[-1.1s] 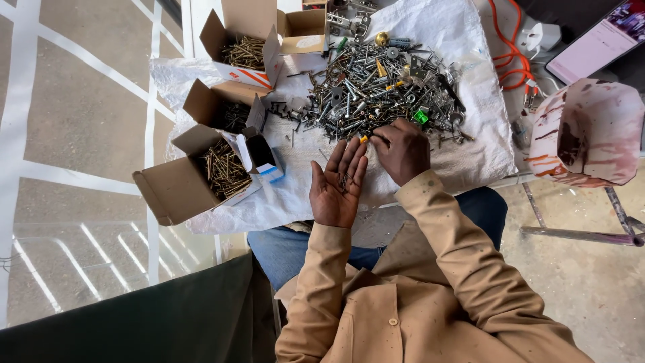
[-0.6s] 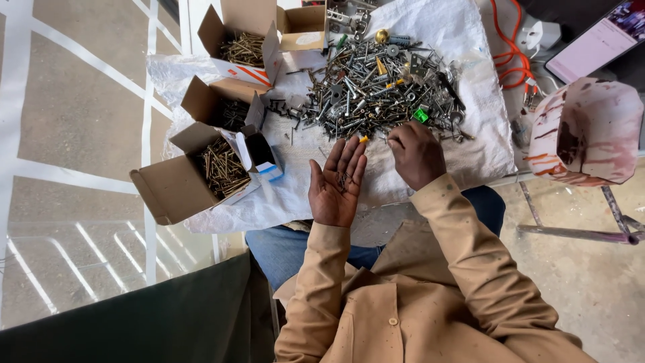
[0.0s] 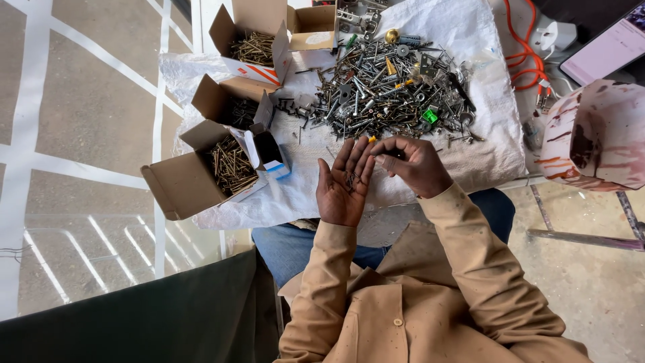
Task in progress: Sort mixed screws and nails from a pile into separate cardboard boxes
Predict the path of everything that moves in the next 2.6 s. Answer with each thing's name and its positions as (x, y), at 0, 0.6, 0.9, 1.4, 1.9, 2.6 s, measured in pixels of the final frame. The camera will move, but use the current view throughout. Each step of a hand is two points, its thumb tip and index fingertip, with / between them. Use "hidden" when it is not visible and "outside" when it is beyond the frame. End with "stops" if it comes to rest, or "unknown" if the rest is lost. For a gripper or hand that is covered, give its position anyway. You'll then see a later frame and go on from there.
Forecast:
bunch of small dark screws: (349, 179) (341, 176) (341, 179) (346, 181) (346, 173) (345, 161)
left hand: (318, 159)/(352, 140) (310, 169)/(335, 155) (310, 168)/(338, 155) (314, 162)/(343, 141) (353, 164)/(396, 145) (268, 150)/(227, 138)
right hand: (376, 157)/(373, 150) (379, 151)/(379, 144) (377, 145)/(380, 145) (361, 152)/(361, 152) (390, 154)/(397, 153) (354, 129)/(330, 135)

